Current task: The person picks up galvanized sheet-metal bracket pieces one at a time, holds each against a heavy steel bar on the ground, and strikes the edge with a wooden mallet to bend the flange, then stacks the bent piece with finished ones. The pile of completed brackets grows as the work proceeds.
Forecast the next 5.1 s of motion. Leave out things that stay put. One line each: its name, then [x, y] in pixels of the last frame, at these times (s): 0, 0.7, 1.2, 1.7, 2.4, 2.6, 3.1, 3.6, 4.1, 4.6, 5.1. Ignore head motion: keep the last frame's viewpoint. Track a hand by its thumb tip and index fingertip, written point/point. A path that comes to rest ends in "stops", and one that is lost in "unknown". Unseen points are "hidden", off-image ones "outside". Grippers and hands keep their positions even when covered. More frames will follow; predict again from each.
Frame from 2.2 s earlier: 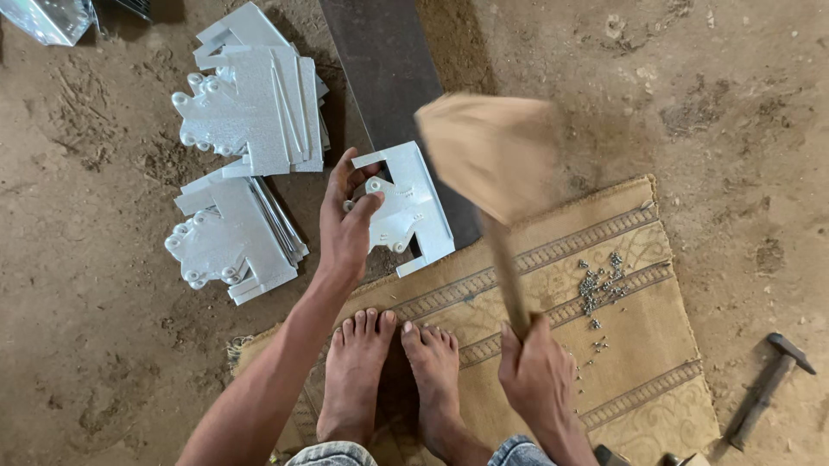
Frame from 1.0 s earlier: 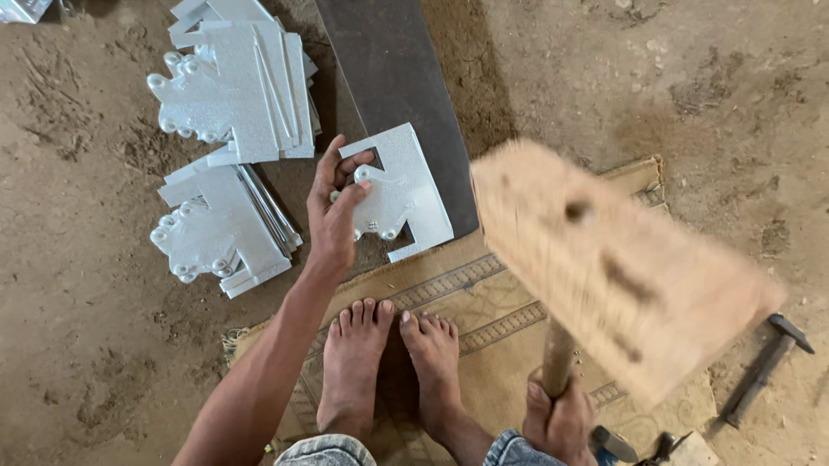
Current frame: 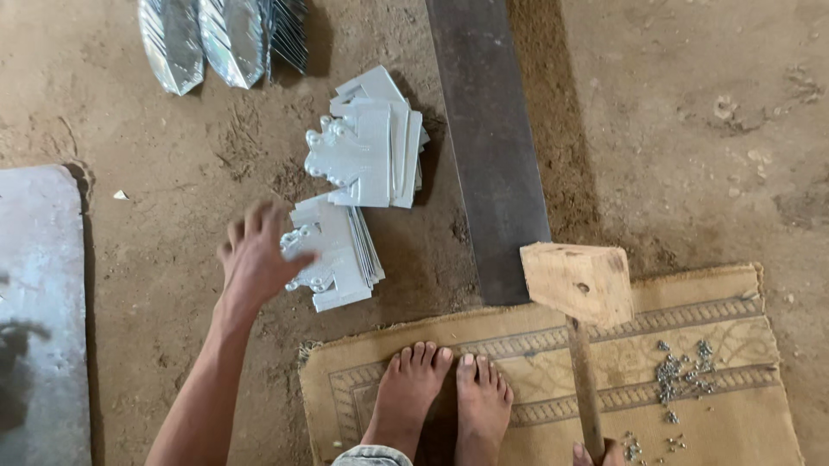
wooden mallet: [576, 301] [584, 298] [622, 231] [611, 297] [558, 291] [703, 397] [579, 272] [658, 308] [568, 260] [652, 249] [535, 177]
galvanized sheet-metal bracket: [326, 252] [437, 255] [477, 255] [478, 257] [475, 250] [473, 237] [500, 226] [503, 225] [499, 226] [486, 233] [478, 240]
left hand: [313, 257]/[277, 197] [398, 268]/[390, 238] [460, 242]/[451, 204] [459, 243]/[445, 196] [456, 236]/[433, 186] [460, 222]/[432, 167] [488, 218]/[461, 145] [492, 216]/[466, 145] [488, 219]/[465, 149] [470, 227]/[450, 165] [454, 235]/[440, 178]

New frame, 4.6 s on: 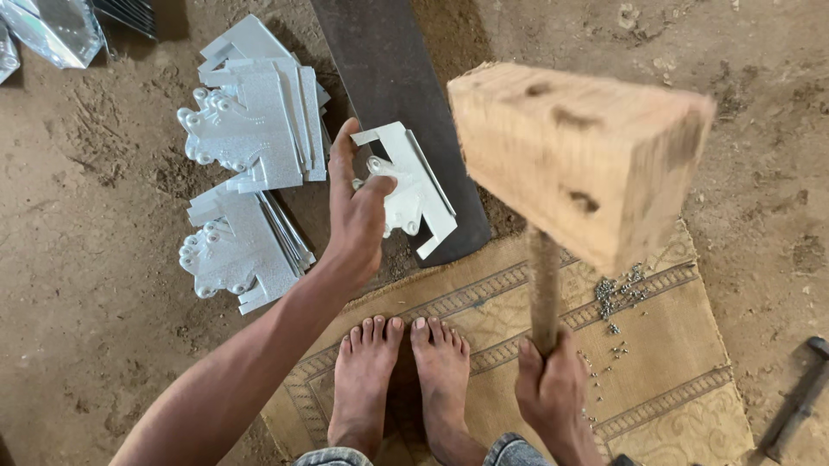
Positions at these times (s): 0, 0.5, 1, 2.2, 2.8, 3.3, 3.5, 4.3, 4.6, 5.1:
wooden mallet: [570, 175] [447, 120] [520, 166] [505, 210] [643, 243] [463, 194] [536, 211] [447, 127] [477, 158] [479, 158]
galvanized sheet-metal bracket: [408, 190] [404, 198] [400, 194] [388, 193] [386, 193] [390, 193] [387, 192] [390, 194] [395, 210] [392, 208]
left hand: [388, 187]/[352, 122] [374, 198]/[346, 139] [372, 199]/[346, 139] [360, 198]/[322, 137] [359, 197]/[321, 138] [360, 198]/[321, 141] [361, 198]/[322, 139] [361, 196]/[332, 145] [378, 211]/[331, 146] [382, 208]/[340, 154]
right hand: [522, 330]/[534, 328] [512, 308]/[532, 310] [524, 328]/[541, 329] [530, 383]/[534, 387] [543, 380]/[540, 392] [523, 354]/[535, 365] [521, 340]/[536, 345] [518, 299]/[537, 305] [518, 322]/[538, 329] [514, 328]/[527, 338]

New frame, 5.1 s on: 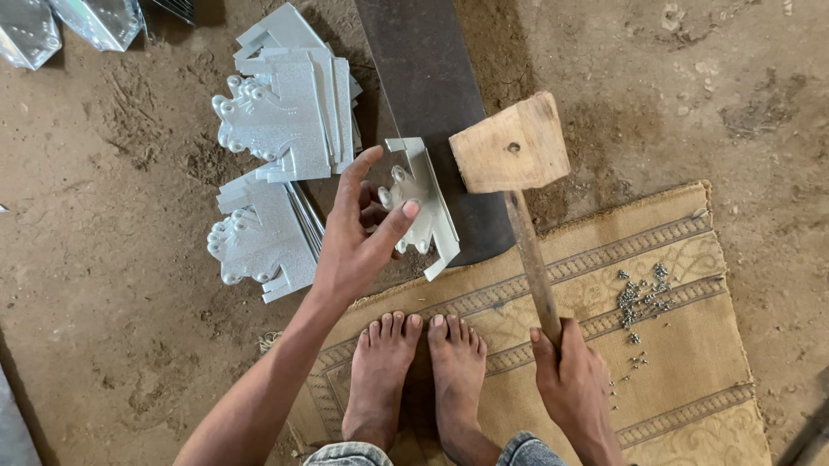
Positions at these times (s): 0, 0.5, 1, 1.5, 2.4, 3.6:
wooden mallet: [510, 159] [481, 212] [504, 192] [530, 199] [537, 202] [533, 171]
galvanized sheet-metal bracket: [422, 207] [438, 206] [433, 199] [272, 119] stops
galvanized sheet-metal bracket: [264, 239] [264, 239] [264, 239] [264, 239] [236, 244] [428, 206]
left hand: [417, 207]/[375, 150] [432, 208]/[423, 177] [396, 212]/[391, 186] [208, 186]/[163, 162] [176, 261]/[168, 250] [404, 200]/[378, 163]
right hand: [536, 334]/[548, 344] [525, 376]/[540, 367] [536, 366]/[551, 364] [543, 358]/[559, 341] [540, 357]/[555, 344] [555, 364]/[569, 357]

